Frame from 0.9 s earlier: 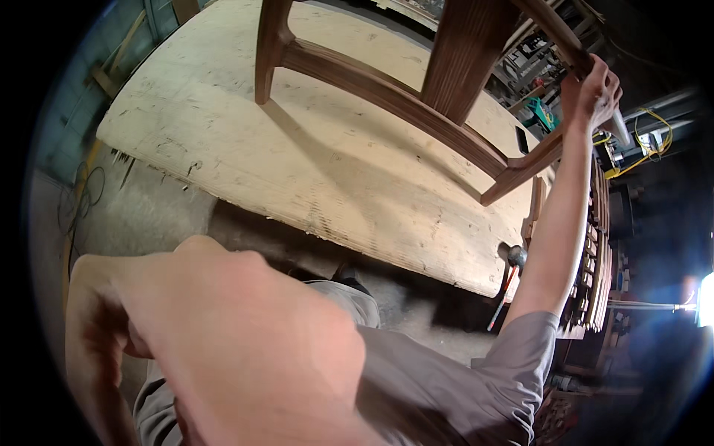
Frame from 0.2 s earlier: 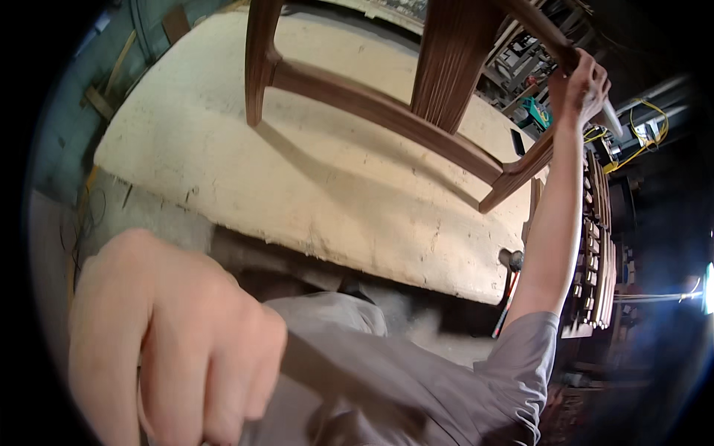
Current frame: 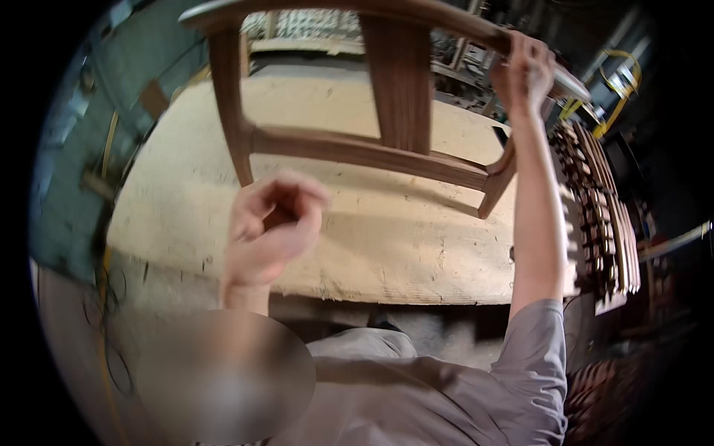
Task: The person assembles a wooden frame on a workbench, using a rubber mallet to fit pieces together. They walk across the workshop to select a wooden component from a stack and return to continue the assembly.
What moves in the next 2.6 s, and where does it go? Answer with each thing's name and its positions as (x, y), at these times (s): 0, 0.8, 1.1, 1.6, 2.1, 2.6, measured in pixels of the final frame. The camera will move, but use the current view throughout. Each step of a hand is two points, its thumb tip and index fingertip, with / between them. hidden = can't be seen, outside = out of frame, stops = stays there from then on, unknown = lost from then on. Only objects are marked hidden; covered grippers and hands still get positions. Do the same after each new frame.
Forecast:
wooden chair back frame: (399, 95) (371, 91) (360, 90) (370, 120) (369, 155) (366, 158)
left hand: (295, 218)/(298, 202) (377, 91)/(359, 86) (368, 85)/(353, 82) (376, 111)/(365, 116) (365, 147)/(357, 153) (361, 150)/(346, 152)
right hand: (511, 44)/(511, 34) (479, 210)/(498, 194) (462, 202)/(477, 191) (479, 225)/(487, 220) (471, 243)/(481, 242) (497, 154)/(511, 157)

